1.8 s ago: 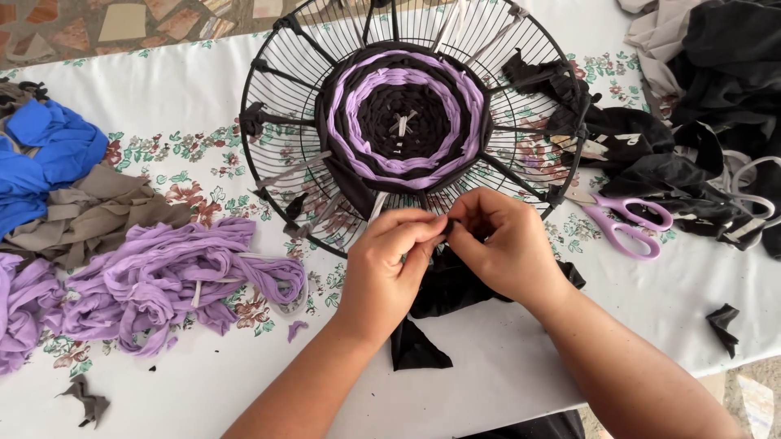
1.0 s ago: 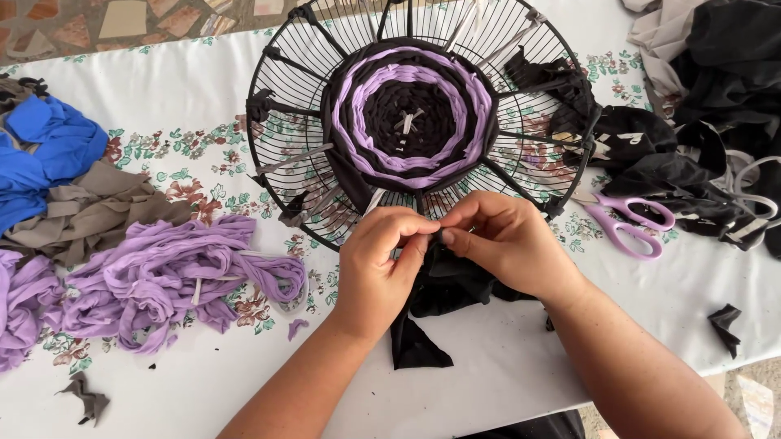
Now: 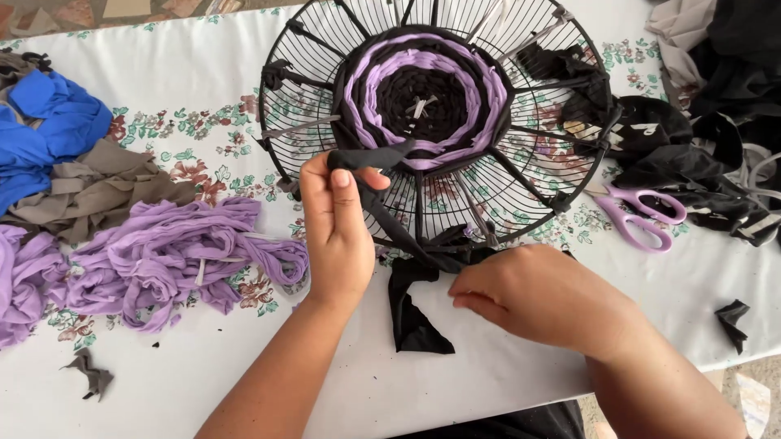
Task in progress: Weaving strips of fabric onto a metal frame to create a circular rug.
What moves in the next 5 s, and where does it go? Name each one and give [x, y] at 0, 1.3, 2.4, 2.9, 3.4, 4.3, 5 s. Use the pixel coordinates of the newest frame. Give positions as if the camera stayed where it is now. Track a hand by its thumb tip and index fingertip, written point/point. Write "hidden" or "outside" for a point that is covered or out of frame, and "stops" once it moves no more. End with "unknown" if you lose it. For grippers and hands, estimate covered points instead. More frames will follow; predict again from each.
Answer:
long black fabric strip: [412, 246] [442, 284] [547, 304] [479, 294] [463, 292] [465, 291] [457, 291]
left hand: [344, 175]/[355, 163] [386, 189]/[400, 149] [379, 180]/[355, 124] [460, 243]/[395, 132] [435, 215]/[388, 139] [438, 216]/[387, 138] [438, 217]/[381, 138]
right hand: [456, 306]/[451, 293] [515, 324]/[491, 286] [627, 309]/[625, 195] [457, 202]/[453, 193] [510, 173]/[494, 154] [458, 225]/[449, 198] [459, 212]/[460, 203]

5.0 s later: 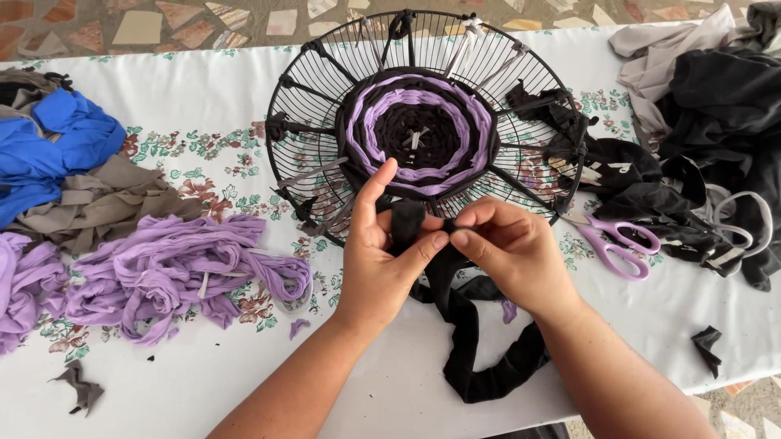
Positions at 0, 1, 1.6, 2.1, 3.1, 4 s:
long black fabric strip: [459, 307] [460, 308] [475, 310] [473, 305] [464, 301] [465, 296]
left hand: [443, 236]/[392, 162] [440, 239]/[389, 172] [443, 252]/[432, 193] [460, 258]/[453, 211] [443, 246]/[449, 207] [446, 232]/[438, 227]
right hand: [462, 234]/[462, 225] [455, 234]/[456, 218] [476, 221]/[470, 249] [477, 239]/[475, 230] [464, 234]/[462, 231] [469, 227]/[450, 221]

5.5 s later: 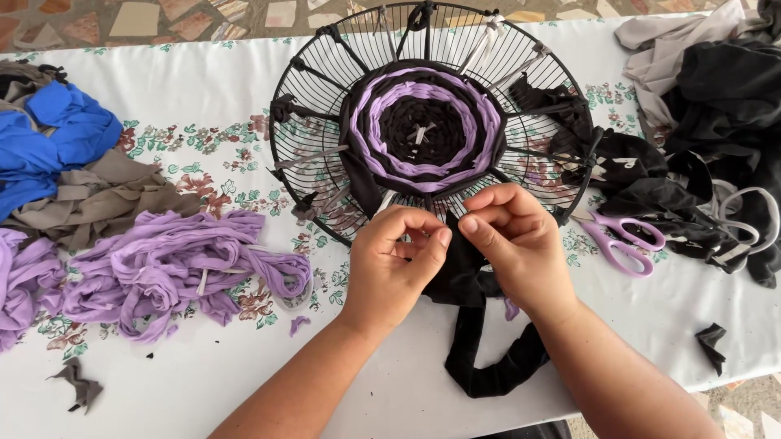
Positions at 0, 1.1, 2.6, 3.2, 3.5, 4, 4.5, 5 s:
long black fabric strip: [466, 293] [445, 304] [442, 290] [408, 289] [449, 243] [482, 220] [512, 199] [513, 199]
left hand: [445, 233]/[439, 232] [442, 232]/[463, 235] [428, 232]/[434, 271] [430, 237]/[437, 270] [435, 245]/[435, 275] [439, 244]/[434, 277] [418, 222]/[441, 248] [409, 213]/[417, 242]
right hand: [470, 223]/[473, 203] [545, 169]/[524, 165] [457, 229]/[448, 207] [481, 200]/[460, 168] [461, 231]/[457, 227] [536, 178]/[533, 176] [657, 127]/[654, 126] [620, 138]/[605, 141]

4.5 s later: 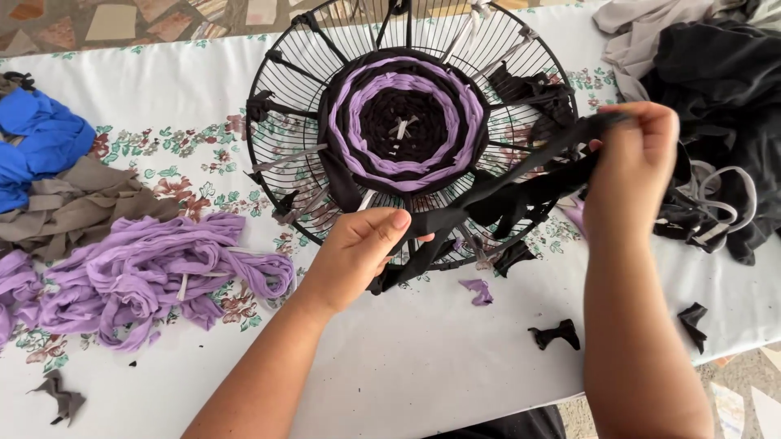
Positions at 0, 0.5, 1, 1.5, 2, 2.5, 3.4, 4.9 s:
round black wire frame with purple and black weaving: [403, 126] [403, 126] [403, 126] [403, 126] [403, 126] [403, 126] [403, 126] [416, 137]
long black fabric strip: [500, 189] [501, 188] [498, 181] [510, 183] [445, 210] [480, 194] [520, 190] [474, 216]
left hand: [404, 215]/[430, 240] [395, 206]/[405, 235] [393, 201]/[404, 224] [401, 209]/[416, 217] [417, 221]/[442, 209] [416, 222]/[424, 222] [430, 225]/[431, 240] [398, 217]/[407, 206]
right hand: [645, 111]/[642, 110] [607, 122]/[593, 127] [437, 236]/[430, 224] [620, 131]/[603, 144] [477, 205]/[451, 166] [516, 165]/[510, 171] [698, 124]/[675, 137] [493, 217]/[490, 174]

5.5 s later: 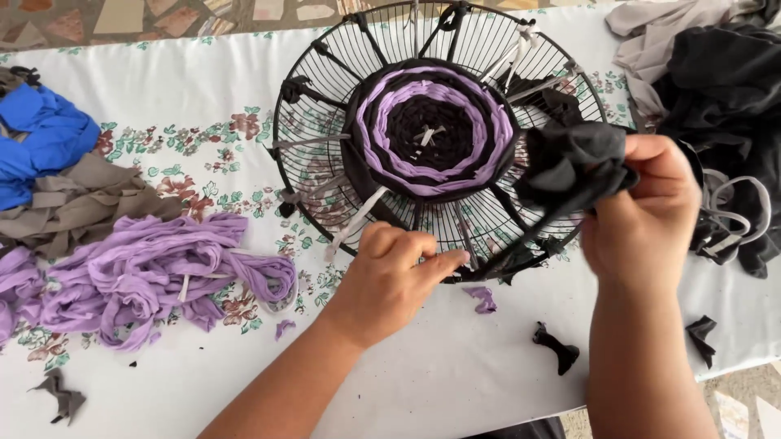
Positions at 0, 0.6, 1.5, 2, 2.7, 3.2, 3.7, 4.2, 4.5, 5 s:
round black wire frame with purple and black weaving: [428, 134] [430, 137] [438, 143] [433, 140] [445, 147] [455, 152] [435, 158] stops
long black fabric strip: [571, 168] [478, 237] [426, 257] [440, 247] [530, 245] [515, 293] [453, 262] [436, 266] [438, 257] [441, 248]
left hand: [439, 270]/[458, 259] [439, 289]/[460, 259] [416, 280]/[410, 278] [427, 290]/[428, 283] [385, 237]/[378, 228] [372, 213]/[366, 204] [337, 194]/[336, 187] [380, 214]/[372, 215] [435, 282]/[430, 248] [426, 284]/[425, 251]
right hand: [591, 155]/[601, 157] [490, 224]/[489, 209] [455, 282]/[430, 261] [453, 278]/[434, 224] [517, 230]/[504, 211] [519, 310]/[503, 306] [483, 281]/[449, 245] [465, 301]/[425, 275] [461, 273]/[447, 254] [489, 279]/[471, 266]

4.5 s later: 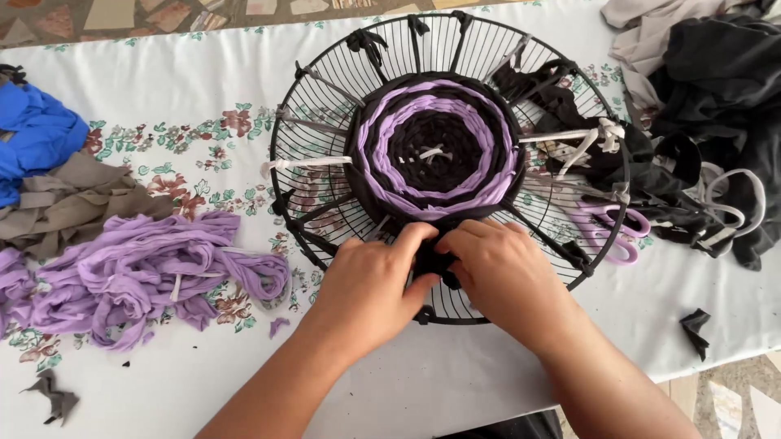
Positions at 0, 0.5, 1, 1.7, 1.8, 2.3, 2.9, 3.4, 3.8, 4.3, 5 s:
round black wire frame with purple and black weaving: [433, 152] [431, 154] [432, 151] [432, 156] [434, 151] [432, 152] [430, 152] [430, 152] [427, 152] [428, 152] [416, 160]
left hand: [432, 280]/[427, 246] [423, 282]/[422, 248] [417, 294]/[428, 286] [425, 320]/[419, 279] [415, 321]/[417, 279] [415, 306]/[406, 265] [415, 323]/[403, 270] [413, 307]/[403, 271] [419, 302]/[421, 271] [426, 273]/[400, 240] [428, 314]/[402, 307]
right hand: [458, 271]/[444, 252] [487, 278]/[469, 264] [447, 288]/[447, 288] [449, 302]/[441, 290] [442, 315]/[432, 304] [432, 317]/[437, 311] [447, 306]/[430, 294] [434, 322]/[429, 314] [444, 319]/[447, 319] [436, 314]/[439, 308] [433, 308]/[434, 305]

